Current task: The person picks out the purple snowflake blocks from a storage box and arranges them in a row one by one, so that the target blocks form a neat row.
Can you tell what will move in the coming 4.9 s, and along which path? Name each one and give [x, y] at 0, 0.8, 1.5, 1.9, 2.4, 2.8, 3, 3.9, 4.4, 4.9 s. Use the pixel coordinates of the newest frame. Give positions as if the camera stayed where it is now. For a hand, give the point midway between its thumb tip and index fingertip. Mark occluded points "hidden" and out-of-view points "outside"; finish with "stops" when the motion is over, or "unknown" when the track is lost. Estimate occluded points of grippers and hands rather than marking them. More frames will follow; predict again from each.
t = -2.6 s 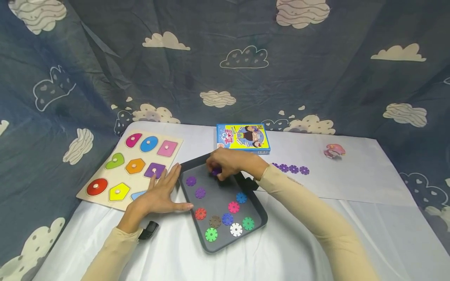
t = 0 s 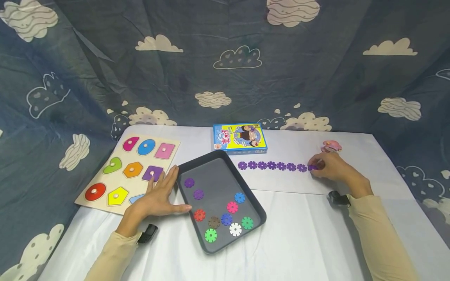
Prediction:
purple snowflake block: [199, 194] [199, 194] [199, 194] [199, 194] [199, 194] [199, 194] [198, 194] [201, 191] [216, 183] [256, 166]
right hand: [314, 169] [297, 160] [251, 162] [226, 170] [207, 190] [205, 194] [204, 194] [209, 193] [223, 182] [263, 167]

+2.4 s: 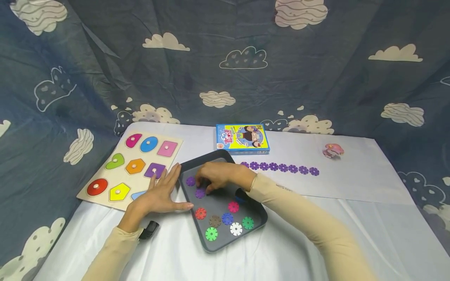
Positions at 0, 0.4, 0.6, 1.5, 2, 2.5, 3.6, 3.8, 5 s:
purple snowflake block: [200, 193] [200, 193] [200, 192] [203, 190] [219, 182] [259, 167] [326, 171] [328, 172] [325, 174]
right hand: [209, 189] [207, 193] [206, 193] [210, 192] [225, 181] [266, 168] [330, 170] [332, 171] [315, 163]

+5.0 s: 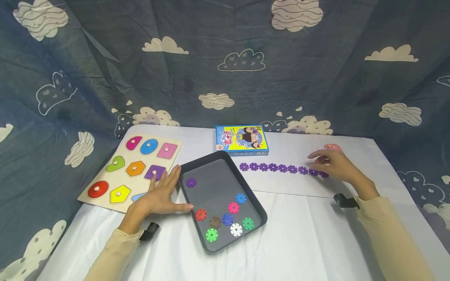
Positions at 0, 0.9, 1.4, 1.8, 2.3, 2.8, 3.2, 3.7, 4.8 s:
purple snowflake block: [191, 183] [191, 183] [191, 183] [191, 183] [190, 182] [195, 182] [224, 169] [289, 158] hidden
right hand: [314, 163] [240, 160] [213, 167] [201, 178] [196, 182] [203, 183] [231, 170] [295, 161] unknown

